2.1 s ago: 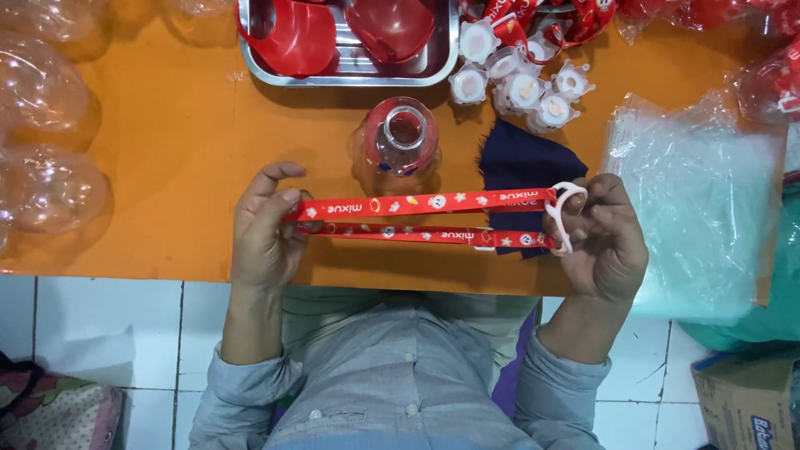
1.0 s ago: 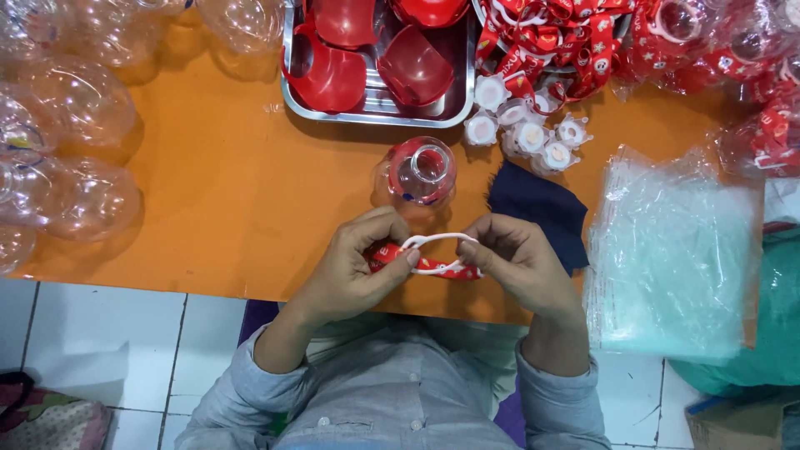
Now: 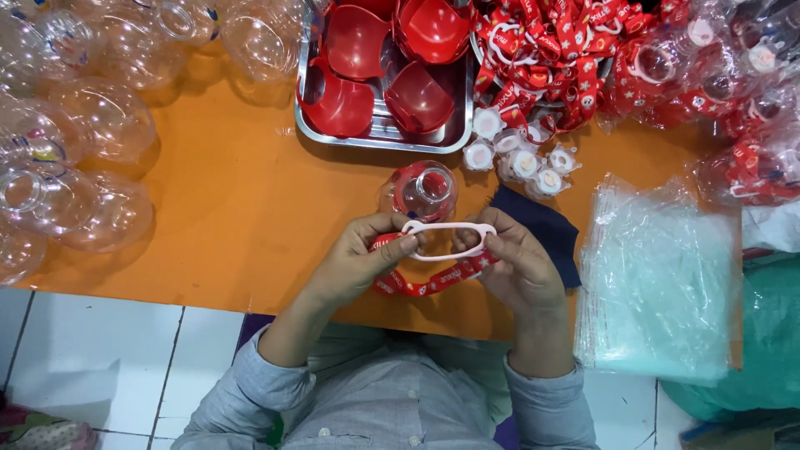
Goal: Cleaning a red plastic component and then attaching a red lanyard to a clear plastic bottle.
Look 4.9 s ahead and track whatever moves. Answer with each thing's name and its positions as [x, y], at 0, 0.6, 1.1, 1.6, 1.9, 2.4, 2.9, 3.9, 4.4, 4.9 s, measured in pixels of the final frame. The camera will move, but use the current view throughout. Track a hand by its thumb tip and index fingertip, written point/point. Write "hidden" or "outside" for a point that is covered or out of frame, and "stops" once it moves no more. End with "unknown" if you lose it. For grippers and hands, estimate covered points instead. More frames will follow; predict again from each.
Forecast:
red printed lanyard with white ring: [432, 265] [426, 266] [418, 251] [415, 252] [410, 257] [412, 251] [412, 258] [398, 263] [395, 249] [393, 257]
clear plastic bottle with red insert: [419, 196] [419, 196] [419, 196] [419, 196] [419, 196] [419, 196] [419, 196] [423, 205] [433, 194] [433, 207]
left hand: [418, 240]/[424, 238] [410, 236]/[392, 251] [418, 167]/[417, 180] [394, 167]/[395, 187] [389, 184]/[383, 203] [391, 190]/[382, 206] [388, 190]/[376, 209] [394, 169]/[389, 199] [389, 186]/[378, 176] [388, 176]/[377, 214]
right hand: [485, 239]/[482, 237] [466, 248]/[458, 246] [464, 172]/[457, 178] [454, 180]/[450, 186] [451, 180]/[447, 185] [450, 181]/[448, 187] [448, 187]/[449, 195] [403, 231]/[423, 168] [409, 230]/[443, 155] [410, 230]/[442, 165]

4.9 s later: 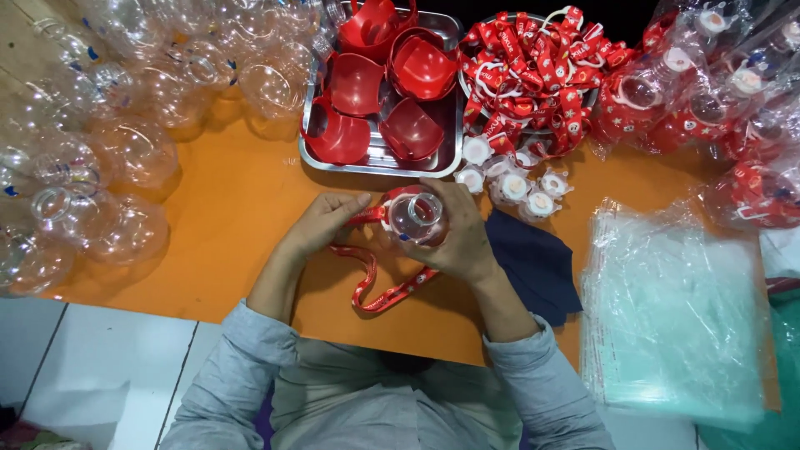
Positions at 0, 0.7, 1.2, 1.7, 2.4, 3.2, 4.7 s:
red printed lanyard with white ring: [379, 270] [382, 273] [392, 271] [405, 249] [400, 246] [394, 226] [386, 228]
clear plastic bottle with red insert: [414, 219] [405, 230] [404, 213] [410, 213] [398, 222] [417, 210] [415, 213]
left hand: [373, 192]/[364, 228] [378, 188]/[380, 191] [366, 188]/[368, 183] [353, 215]/[360, 172] [330, 196]/[341, 175] [330, 204]/[331, 172] [366, 245]/[362, 247]
right hand: [393, 242]/[420, 179] [387, 254]/[410, 192] [423, 244]/[434, 202] [475, 188]/[468, 179] [463, 226]/[453, 190] [476, 199]/[481, 171] [474, 208]/[480, 168]

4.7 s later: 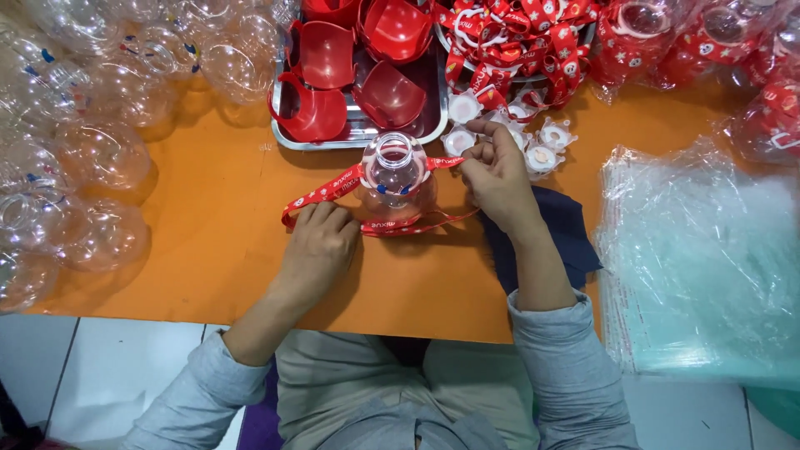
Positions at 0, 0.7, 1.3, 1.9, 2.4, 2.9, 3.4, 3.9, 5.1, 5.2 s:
red printed lanyard with white ring: [372, 205] [409, 217] [390, 151] [392, 148] [391, 132] [389, 132] [376, 158] [364, 182] [397, 204] [398, 200]
left hand: [355, 226]/[352, 229] [387, 200]/[390, 220] [368, 162]/[361, 142] [352, 167]/[344, 153] [308, 95]/[310, 101] [305, 119]/[297, 85] [292, 154]/[291, 142] [288, 202]/[289, 188] [409, 238]/[387, 234] [407, 231]/[392, 218]
right hand: [465, 171]/[468, 126] [412, 252]/[406, 176] [457, 181]/[469, 117] [481, 141]/[469, 137] [490, 138]/[473, 159] [489, 147]/[499, 112] [489, 158]/[489, 143] [460, 185]/[454, 181] [409, 214]/[424, 181] [407, 208]/[423, 179]

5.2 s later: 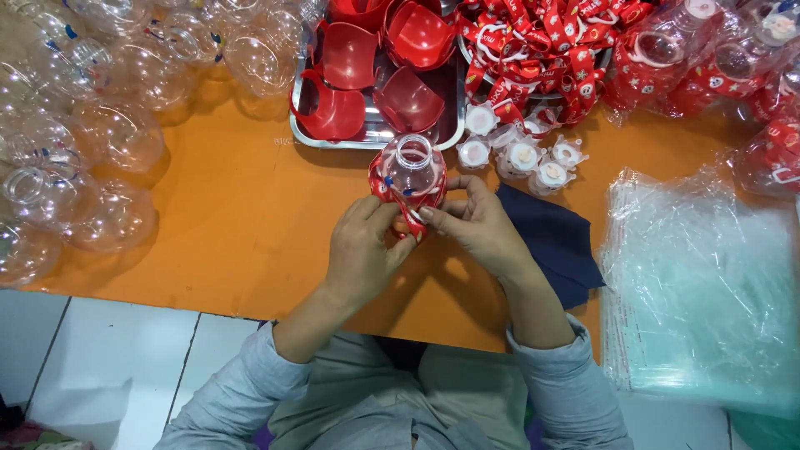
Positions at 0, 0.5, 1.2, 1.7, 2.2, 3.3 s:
red printed lanyard with white ring: [409, 205] [407, 206] [405, 201] [407, 201] [396, 202] [389, 208]
clear plastic bottle with red insert: [408, 176] [407, 175] [406, 172] [403, 173] [392, 175] [388, 182]
left hand: [415, 236]/[401, 222] [411, 229]/[400, 218] [403, 220]/[398, 211] [404, 227]/[403, 215] [401, 233]/[401, 228] [355, 209]/[344, 170]
right hand: [419, 214]/[435, 186] [415, 210]/[443, 197] [407, 213]/[411, 216] [414, 214]/[428, 210] [412, 208]/[420, 217] [391, 226]/[430, 151]

